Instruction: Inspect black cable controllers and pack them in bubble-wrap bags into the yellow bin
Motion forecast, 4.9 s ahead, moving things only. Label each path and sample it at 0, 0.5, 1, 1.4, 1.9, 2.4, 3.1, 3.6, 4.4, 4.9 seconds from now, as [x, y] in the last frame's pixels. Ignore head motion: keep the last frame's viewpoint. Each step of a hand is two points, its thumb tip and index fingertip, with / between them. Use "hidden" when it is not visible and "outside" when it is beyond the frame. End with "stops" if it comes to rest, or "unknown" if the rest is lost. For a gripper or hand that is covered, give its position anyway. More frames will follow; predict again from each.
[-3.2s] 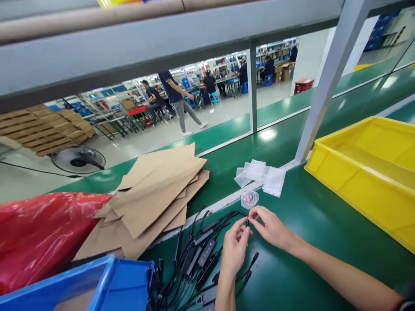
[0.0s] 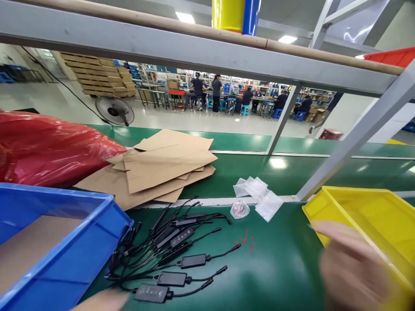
black cable controller: [175, 252] [175, 252] [175, 252] [173, 256] [176, 254] [175, 255] [173, 255] [175, 252] [183, 251] [183, 251]

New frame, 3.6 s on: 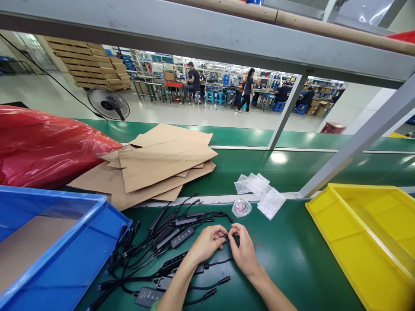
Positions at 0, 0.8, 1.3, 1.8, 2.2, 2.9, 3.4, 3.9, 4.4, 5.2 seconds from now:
black cable controller: [174, 262] [183, 264] stops
black cable controller: [185, 222] [186, 221] [187, 225] [186, 231] [187, 231] [187, 234] stops
black cable controller: hidden hidden hidden [201, 225] [201, 225] [201, 225] [201, 225] [201, 225] [196, 219] [195, 215]
left hand: [226, 241]/[228, 237] [227, 222]/[232, 217] [235, 221]/[236, 219] [231, 223]/[234, 224] [234, 230]/[239, 229] [237, 234]/[237, 234] [236, 236]/[240, 234] [235, 233]/[240, 232] [226, 220]/[230, 215] [222, 227]/[224, 229]
right hand: [233, 234]/[231, 227] [252, 227]/[250, 228] [252, 228]/[248, 229] [252, 228]/[248, 229] [252, 225]/[249, 230] [251, 229]/[248, 233] [243, 229]/[238, 228] [243, 230]/[238, 226] [249, 227]/[246, 227] [251, 228]/[249, 234]

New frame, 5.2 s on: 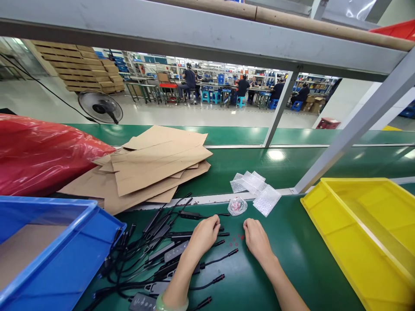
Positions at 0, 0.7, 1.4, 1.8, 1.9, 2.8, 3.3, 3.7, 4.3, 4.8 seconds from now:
black cable controller with buttons: [176, 251] [176, 251] [176, 251] [176, 251] [176, 251] [182, 253] [184, 254] [182, 257] [184, 258] [185, 259]
left hand: [217, 226]/[219, 228] [225, 228]/[225, 225] [229, 235]/[230, 234] [231, 235]/[235, 230] [231, 234]/[234, 232] [215, 222]/[216, 221] [224, 233]/[226, 233] [227, 234]/[229, 232] [228, 236]/[233, 235] [222, 227]/[224, 226]
right hand: [247, 226]/[244, 232] [241, 227]/[237, 225] [238, 228]/[235, 226] [236, 229]/[233, 228] [236, 229]/[232, 229] [242, 233]/[239, 236] [244, 234]/[239, 236] [238, 229]/[235, 230] stops

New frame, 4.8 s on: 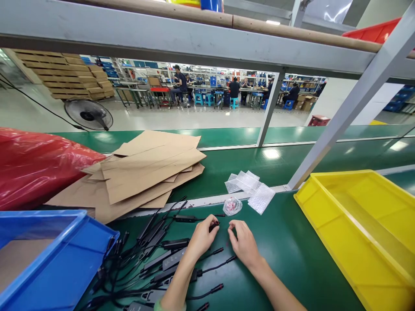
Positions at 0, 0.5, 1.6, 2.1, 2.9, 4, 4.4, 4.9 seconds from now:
black cable controller with buttons: [174, 259] hidden hidden hidden hidden [166, 275] stops
black cable controller: [147, 227] [147, 227] [147, 227] [147, 227] [147, 227] [147, 230] [153, 231] [164, 235]
left hand: [217, 227]/[219, 226] [200, 229]/[200, 230] [204, 232]/[202, 231] [205, 232]/[208, 227] [203, 231]/[203, 231] [171, 205]/[176, 203] [181, 208]/[186, 206] [204, 217]/[208, 218]
right hand: [232, 229]/[228, 228] [234, 235]/[233, 237] [224, 232]/[219, 234] [210, 225]/[208, 226] [209, 230]/[204, 224] [241, 237]/[237, 238] [238, 237]/[236, 240] [234, 236]/[230, 243]

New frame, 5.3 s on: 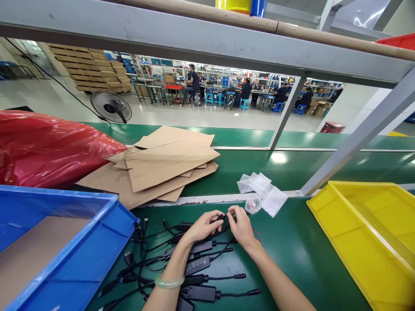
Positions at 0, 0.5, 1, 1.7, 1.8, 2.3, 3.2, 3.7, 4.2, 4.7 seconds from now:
left hand: [225, 221]/[226, 220] [224, 221]/[227, 217] [223, 216]/[225, 220] [224, 218]/[226, 218] [225, 219]/[226, 220] [224, 222]/[230, 218] [221, 227]/[221, 219] [217, 219]/[214, 215] [216, 220]/[213, 216] [214, 225]/[214, 219]
right hand: [231, 214]/[228, 213] [228, 216]/[224, 218] [243, 224]/[240, 228] [243, 236]/[239, 241] [240, 228]/[237, 233] [229, 217]/[226, 215] [249, 217]/[247, 218] [257, 228]/[255, 231] [233, 217]/[230, 217] [219, 218]/[216, 213]

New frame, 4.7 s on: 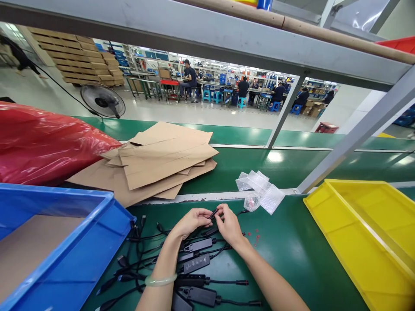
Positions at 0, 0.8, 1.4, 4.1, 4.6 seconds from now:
left hand: [213, 222]/[214, 217] [214, 216]/[213, 215] [215, 211]/[213, 210] stops
right hand: [218, 215]/[216, 210] [217, 215]/[212, 209] [264, 225]/[258, 217] [269, 226]/[261, 225] [259, 198]/[253, 196]

